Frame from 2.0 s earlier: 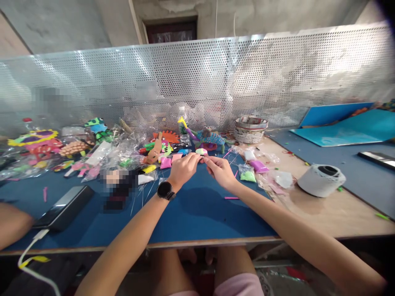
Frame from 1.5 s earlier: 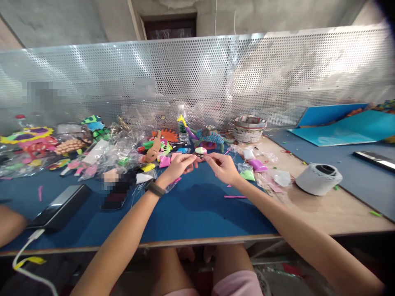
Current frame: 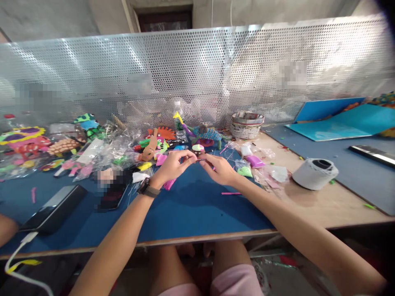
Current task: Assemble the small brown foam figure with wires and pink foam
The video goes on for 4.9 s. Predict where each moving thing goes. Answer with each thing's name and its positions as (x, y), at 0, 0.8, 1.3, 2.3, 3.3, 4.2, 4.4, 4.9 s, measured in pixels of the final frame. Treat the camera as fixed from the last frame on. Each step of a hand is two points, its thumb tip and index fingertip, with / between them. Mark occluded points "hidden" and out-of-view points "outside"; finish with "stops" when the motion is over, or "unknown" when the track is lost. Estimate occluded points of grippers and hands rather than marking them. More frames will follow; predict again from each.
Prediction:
thin pale wire-like strand: (197, 160) (198, 164) (194, 173) (200, 157) (197, 167) (199, 175) hidden hidden
left hand: (197, 158)/(196, 162) (197, 165)/(197, 169) (195, 176)/(191, 182) (197, 159)/(200, 157) (196, 167)/(196, 172) (195, 176)/(200, 176) stops
right hand: (202, 163)/(197, 162) (205, 167)/(199, 168) (202, 175)/(194, 175) (205, 161)/(199, 159) (201, 167)/(198, 169) (203, 175)/(203, 175) stops

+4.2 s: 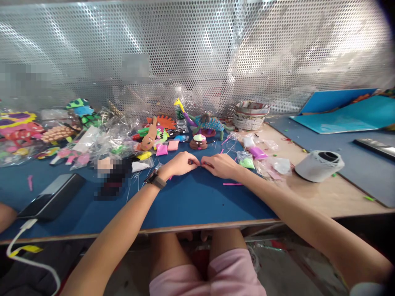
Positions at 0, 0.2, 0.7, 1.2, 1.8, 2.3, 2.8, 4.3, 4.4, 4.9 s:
thin pale wire-like strand: (201, 166) hidden hidden hidden (203, 157) (204, 156) (204, 156) hidden hidden hidden
left hand: (196, 166)/(201, 167) (196, 166)/(201, 166) (197, 165)/(201, 166) (201, 163)/(205, 163) (203, 157)/(204, 160) (205, 159)/(202, 159) (203, 158)/(201, 158) (195, 162)/(198, 164) stops
right hand: (205, 165)/(205, 166) (205, 166)/(203, 167) (203, 165)/(202, 166) (209, 162)/(207, 162) (208, 158)/(204, 158) (207, 158)/(205, 159) (207, 158)/(205, 158) (205, 164)/(201, 164) stops

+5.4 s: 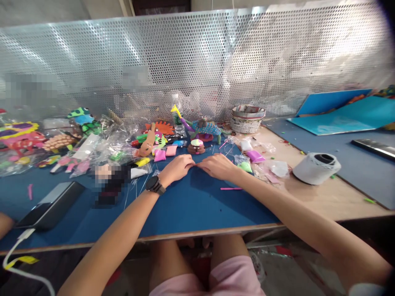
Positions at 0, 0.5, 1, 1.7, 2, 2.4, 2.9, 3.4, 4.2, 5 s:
thin pale wire-like strand: hidden hidden hidden (196, 160) (197, 161) (197, 160) (199, 152) (200, 159) (201, 163) (201, 163)
left hand: (194, 164)/(197, 168) (192, 165)/(197, 168) (191, 167)/(197, 169) (195, 162)/(195, 165) (196, 162)/(195, 164) (197, 162)/(196, 166) (197, 154)/(200, 153) (198, 161)/(199, 162) (198, 164)/(200, 164) (198, 165)/(200, 165)
right hand: (202, 167)/(199, 168) (205, 167)/(202, 168) (206, 166)/(204, 168) (203, 162)/(198, 161) (203, 162)/(199, 160) (204, 161)/(198, 158) (206, 157)/(201, 153) (205, 162)/(200, 161) (204, 164)/(202, 165) (206, 163)/(206, 168)

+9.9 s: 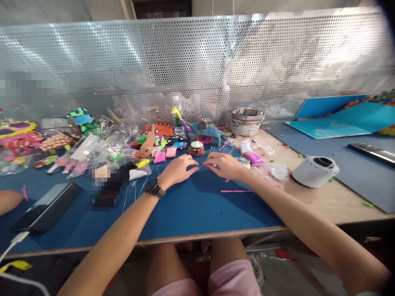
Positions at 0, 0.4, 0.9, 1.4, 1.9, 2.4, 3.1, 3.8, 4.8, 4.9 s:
thin pale wire-like strand: (201, 165) (200, 160) (202, 159) (200, 156) (201, 156) (200, 159) stops
left hand: (198, 169)/(199, 167) (198, 163)/(199, 163) (198, 161)/(201, 162) (193, 158)/(195, 159) (194, 159)/(197, 157) (193, 161)/(193, 163) (192, 158)/(192, 161) (197, 163)/(199, 163) (193, 158)/(193, 160) (195, 160)/(194, 161)
right hand: (208, 166)/(202, 166) (208, 161)/(200, 160) (207, 161)/(202, 160) (208, 158)/(206, 157) (209, 158)/(206, 157) (209, 161)/(205, 161) (209, 159)/(209, 159) (206, 162)/(205, 163) stops

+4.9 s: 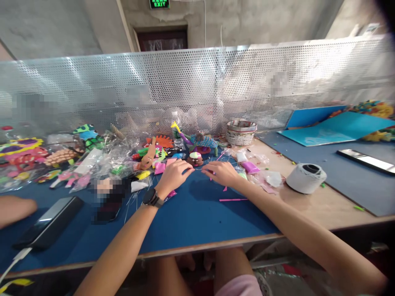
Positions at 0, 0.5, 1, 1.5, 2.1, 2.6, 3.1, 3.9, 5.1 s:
thin pale wire-like strand: (197, 169) (197, 167) (190, 158) (185, 149) (186, 156) (193, 169) (202, 182) (212, 197) (209, 193)
left hand: (194, 170)/(193, 172) (189, 168)/(188, 170) (172, 158)/(173, 160) (152, 145)/(150, 147) (151, 146)/(153, 147) (165, 147)/(169, 147) (184, 154)/(187, 152) (207, 171)/(209, 176) (203, 168)/(202, 166)
right hand: (205, 171)/(203, 171) (208, 167)/(205, 167) (213, 160)/(209, 159) (216, 154)/(214, 156) (220, 147)/(213, 148) (218, 149)/(212, 152) (216, 149)/(210, 158) (207, 160)/(208, 169) (205, 166)/(207, 172)

